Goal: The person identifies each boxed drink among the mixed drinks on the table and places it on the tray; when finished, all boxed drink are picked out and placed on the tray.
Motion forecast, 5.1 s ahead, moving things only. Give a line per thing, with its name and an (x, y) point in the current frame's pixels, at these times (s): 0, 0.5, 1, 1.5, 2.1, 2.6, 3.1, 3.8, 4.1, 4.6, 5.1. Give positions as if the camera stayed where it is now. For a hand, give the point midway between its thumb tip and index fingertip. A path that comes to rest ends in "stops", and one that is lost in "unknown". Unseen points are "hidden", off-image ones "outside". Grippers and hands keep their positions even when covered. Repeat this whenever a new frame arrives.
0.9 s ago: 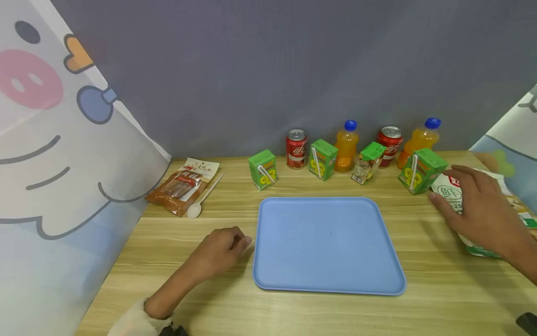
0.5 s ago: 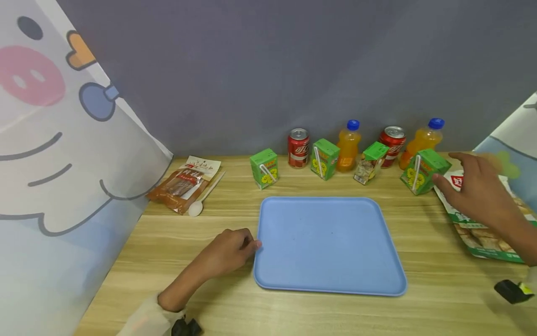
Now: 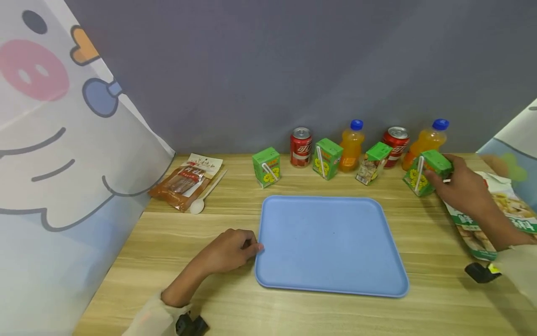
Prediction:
green juice box with straw: (427, 173) (428, 173) (430, 171) (429, 167) (395, 178) (362, 195) (328, 217) (295, 242) (289, 246) stops
right hand: (447, 163) (447, 164) (449, 162) (449, 153) (410, 169) (369, 188) (330, 213) (293, 242) (287, 246) (285, 246) (290, 240)

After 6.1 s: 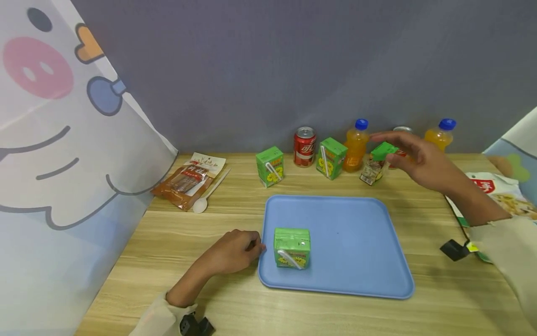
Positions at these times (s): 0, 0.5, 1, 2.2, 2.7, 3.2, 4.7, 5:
green drink carton with picture: (378, 163) (378, 163) (378, 163) (381, 166) (383, 168) (385, 160) (325, 182) (313, 187)
right hand: (386, 147) (393, 145) (390, 148) (393, 156) (398, 158) (404, 151) (337, 174) (324, 180)

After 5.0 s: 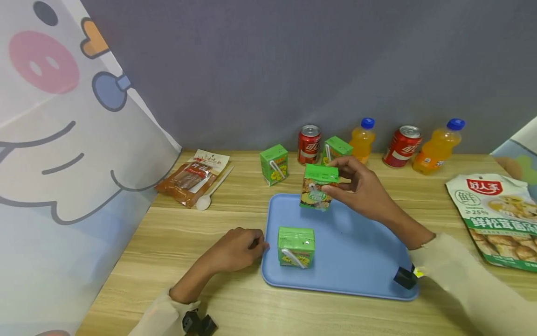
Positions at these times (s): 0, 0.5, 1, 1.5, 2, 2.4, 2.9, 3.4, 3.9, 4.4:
green drink carton with picture: (319, 187) (303, 195) (295, 202) stops
right hand: (329, 179) (310, 187) (301, 195) (301, 195) (303, 188) (324, 156) (343, 143) (346, 147) stops

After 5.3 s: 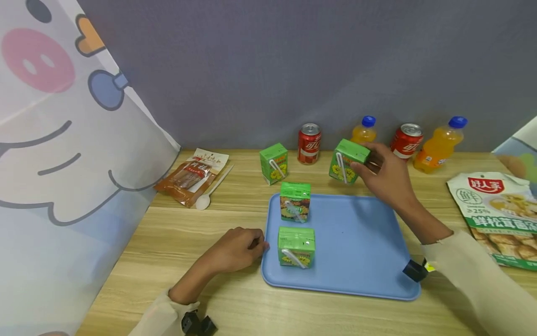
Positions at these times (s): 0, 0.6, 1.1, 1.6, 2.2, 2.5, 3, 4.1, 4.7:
green juice box with straw: (348, 161) (354, 188) (352, 223) (349, 243) stops
right hand: (360, 155) (366, 181) (362, 219) (357, 243) (360, 244) (361, 244) (373, 214) (309, 146) (283, 146)

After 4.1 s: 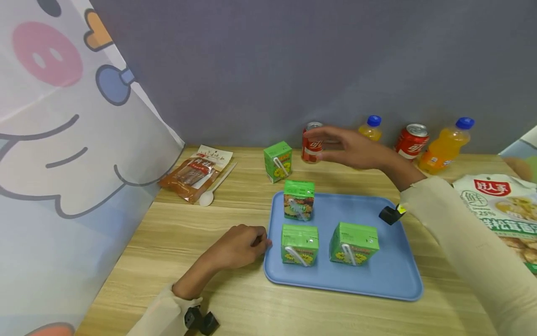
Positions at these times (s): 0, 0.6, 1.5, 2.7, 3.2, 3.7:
green juice box with straw: (279, 161) (279, 161) (279, 163) (310, 152) (336, 169) hidden
right hand: (314, 145) (288, 144) (284, 153) (319, 142) (347, 161) unknown

